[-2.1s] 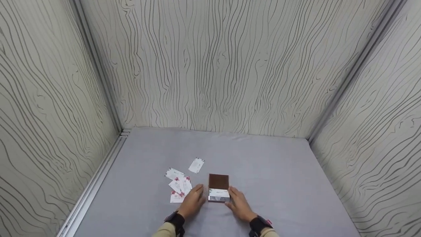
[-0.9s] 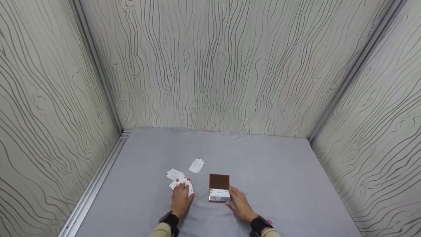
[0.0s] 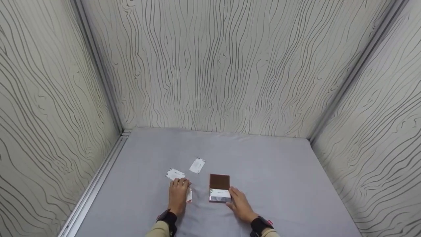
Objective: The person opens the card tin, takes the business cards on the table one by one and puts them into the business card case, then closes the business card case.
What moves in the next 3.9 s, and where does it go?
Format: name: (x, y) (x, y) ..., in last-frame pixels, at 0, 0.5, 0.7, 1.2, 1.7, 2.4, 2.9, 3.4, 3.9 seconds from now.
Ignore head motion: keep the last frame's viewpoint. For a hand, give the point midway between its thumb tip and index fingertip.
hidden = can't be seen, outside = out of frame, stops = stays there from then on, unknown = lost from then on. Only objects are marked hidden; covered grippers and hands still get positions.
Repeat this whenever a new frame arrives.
white business card with red pattern: (187, 184) (188, 181) (191, 181) (193, 184) (194, 182) (196, 187) (194, 184) (196, 182) (201, 178)
left hand: (195, 188) (195, 182) (195, 183) (196, 184) (197, 186) (199, 192) (195, 185) (197, 185) (203, 180)

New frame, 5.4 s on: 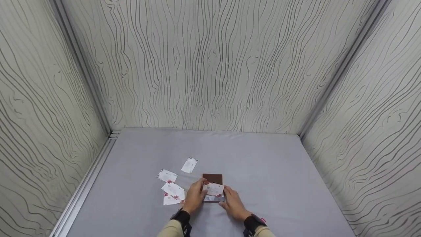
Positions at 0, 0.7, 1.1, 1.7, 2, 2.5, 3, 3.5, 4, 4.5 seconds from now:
left hand: (211, 190) (212, 193) (211, 195) (211, 195) (211, 196) (208, 194) (188, 189) (179, 191) stops

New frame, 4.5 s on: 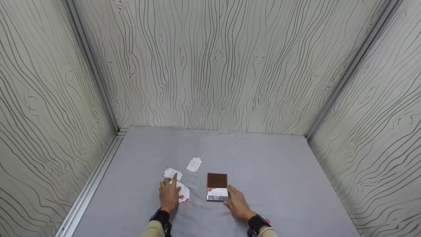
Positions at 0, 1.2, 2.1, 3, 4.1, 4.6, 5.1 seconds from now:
white business card with red pattern: (181, 189) (188, 187) (199, 181) (216, 185) (218, 188) (217, 192) (217, 192)
left hand: (182, 186) (188, 184) (197, 182) (214, 188) (216, 190) (216, 193) (216, 194)

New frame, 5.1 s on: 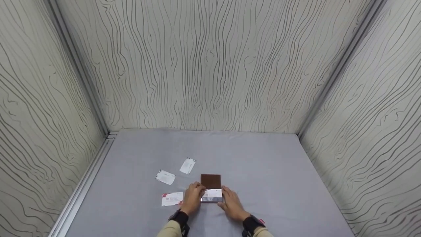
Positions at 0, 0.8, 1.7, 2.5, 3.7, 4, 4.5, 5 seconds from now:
white business card with red pattern: (172, 199) (172, 199) (172, 199) (174, 199) (174, 195) (178, 193) (191, 190) (205, 188)
left hand: (210, 196) (208, 193) (178, 196) (176, 204) (173, 196) (176, 195) (188, 192) (203, 190)

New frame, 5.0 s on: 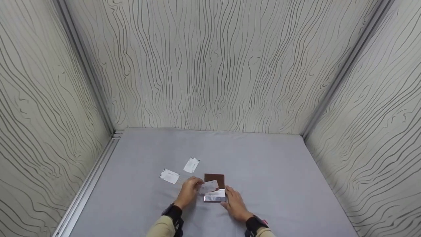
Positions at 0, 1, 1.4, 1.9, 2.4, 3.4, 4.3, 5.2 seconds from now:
white business card with red pattern: (209, 187) (215, 189) (216, 191) stops
left hand: (206, 190) (214, 191) (216, 192) (215, 194) (214, 197) (188, 183) (174, 182) (176, 181)

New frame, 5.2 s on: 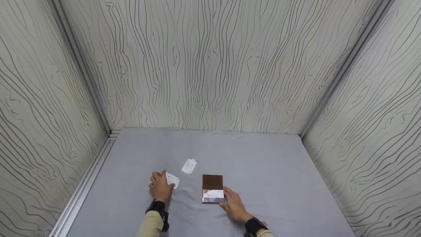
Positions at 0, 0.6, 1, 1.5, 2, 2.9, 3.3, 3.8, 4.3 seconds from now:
white business card with dark corners: (170, 179) (172, 181) (174, 185) (184, 184) (196, 183) (213, 188) (213, 191) stops
left hand: (174, 182) (170, 180) (171, 181) (181, 182) (193, 182) (209, 190) (209, 191) (210, 194) (211, 197)

